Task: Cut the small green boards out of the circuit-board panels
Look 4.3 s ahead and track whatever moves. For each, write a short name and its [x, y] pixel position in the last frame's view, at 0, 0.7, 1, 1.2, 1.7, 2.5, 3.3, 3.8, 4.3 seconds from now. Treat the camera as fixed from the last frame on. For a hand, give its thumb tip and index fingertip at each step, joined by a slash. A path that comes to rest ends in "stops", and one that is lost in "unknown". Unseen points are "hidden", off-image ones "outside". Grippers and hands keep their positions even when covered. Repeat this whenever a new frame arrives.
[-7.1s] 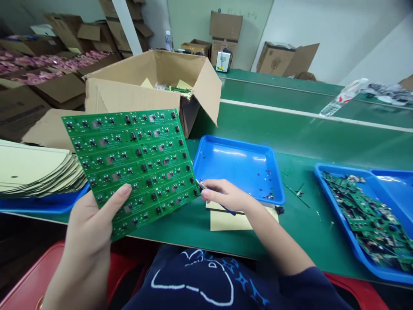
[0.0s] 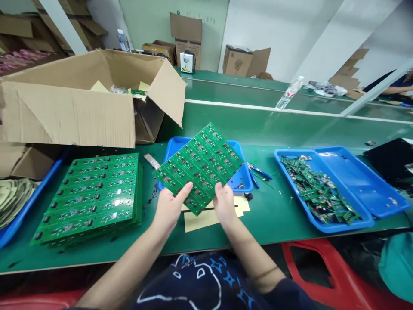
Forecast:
green circuit-board panel: [201, 168] [199, 176] [203, 173] [205, 171] [219, 165] [202, 157] [210, 173] [210, 174] [209, 176]
left hand: [193, 184]/[192, 179] [192, 178]/[187, 173] [195, 174]/[188, 168] [195, 173]/[189, 164] [195, 167]/[191, 159] [199, 165]/[197, 162] [204, 167]/[192, 163] [205, 167]/[195, 164] [206, 170]/[197, 165]
right hand: [224, 179]/[215, 170] [217, 174]/[220, 166] [217, 172]/[222, 165] [218, 171]/[223, 167] [221, 162]/[223, 159] [221, 167]/[226, 177] [223, 164]/[224, 161] [223, 165]/[226, 170] [219, 167]/[224, 170]

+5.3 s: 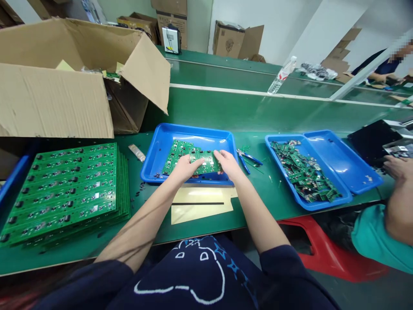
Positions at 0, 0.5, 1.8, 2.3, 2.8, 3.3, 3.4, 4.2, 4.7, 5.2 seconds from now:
green circuit-board panel: [201, 164] [203, 159] [202, 162] [193, 158] [192, 157] [194, 155] [194, 156] [197, 155] [193, 153] [193, 156]
left hand: [206, 159]/[202, 162] [211, 160]/[206, 159] [209, 154]/[209, 160] [208, 156]/[207, 164] [216, 159]/[206, 163] [195, 162]/[186, 154] [196, 160]/[189, 157] [199, 154]/[192, 155] [199, 152]/[185, 144] [204, 149]/[201, 154]
right hand: [216, 150]/[214, 158] [216, 154]/[219, 158] [211, 154]/[211, 160] [210, 156]/[212, 162] [214, 157]/[218, 161] [220, 154]/[219, 154] [213, 151]/[215, 151] [204, 146]/[207, 147] [209, 145]/[209, 146] [205, 145]/[205, 155]

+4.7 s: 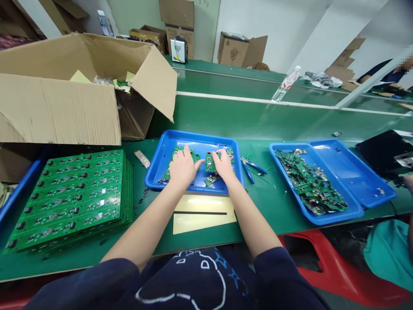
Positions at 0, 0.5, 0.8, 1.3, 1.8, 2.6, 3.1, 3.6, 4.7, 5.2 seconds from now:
green circuit-board panel: [197, 160] [198, 163] [197, 164] [196, 165] [194, 164] [197, 162] [194, 163] [192, 162] [187, 163] [194, 158]
left hand: [203, 159]/[190, 151] [208, 156]/[206, 161] [208, 157]/[207, 163] [214, 161]/[208, 166] [202, 157]/[196, 155] [200, 153]/[199, 159] [203, 155]/[200, 160] [204, 155]/[200, 160] [190, 176]/[174, 161] [184, 156]/[174, 152]
right hand: [213, 152]/[213, 153] [210, 152]/[209, 162] [211, 154]/[211, 160] [213, 153]/[216, 158] [207, 161]/[209, 156] [204, 150]/[203, 152] [207, 153]/[205, 159] [209, 153]/[209, 158] [206, 152]/[212, 148] [204, 150]/[204, 150]

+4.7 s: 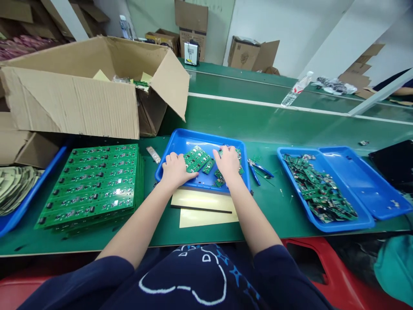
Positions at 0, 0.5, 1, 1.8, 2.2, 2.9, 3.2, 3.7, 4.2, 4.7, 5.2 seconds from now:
green circuit-board panel: [195, 160] [202, 156] [203, 159] [202, 155] [201, 163] [202, 163] [201, 162] [191, 160] [191, 161] [196, 155] [201, 163]
left hand: [197, 173]/[183, 158] [193, 153]/[184, 149] [195, 155]/[190, 154] [199, 151]/[200, 157] [206, 156]/[203, 161] [198, 153]/[199, 163] [202, 155]/[201, 164] [207, 158]/[197, 160] [192, 161]/[185, 157] [190, 148]/[186, 151] [200, 154]/[199, 160]
right hand: [214, 150]/[220, 148] [213, 148]/[212, 149] [210, 154]/[212, 155] [209, 151]/[206, 153] [209, 152]/[211, 160] [212, 152]/[219, 150] [204, 156]/[205, 161] [207, 158]/[212, 158] [204, 154]/[206, 154] [203, 149]/[204, 155] [205, 152]/[207, 159]

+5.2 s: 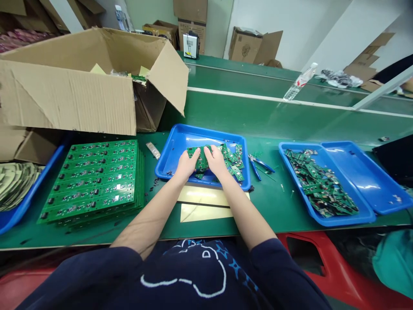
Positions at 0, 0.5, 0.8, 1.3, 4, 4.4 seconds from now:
green circuit-board panel: [94, 178] [94, 178] [94, 178] [94, 178] outside [106, 60]
left hand: [200, 149]/[199, 156] [199, 152]/[199, 159] [199, 151]/[198, 154] [200, 150]/[197, 158] outside [78, 43]/[79, 48]
right hand: [205, 147]/[207, 155] [206, 152]/[208, 157] [208, 151]/[213, 152] [203, 150]/[201, 158] [167, 200]/[166, 184] [180, 195]/[176, 182]

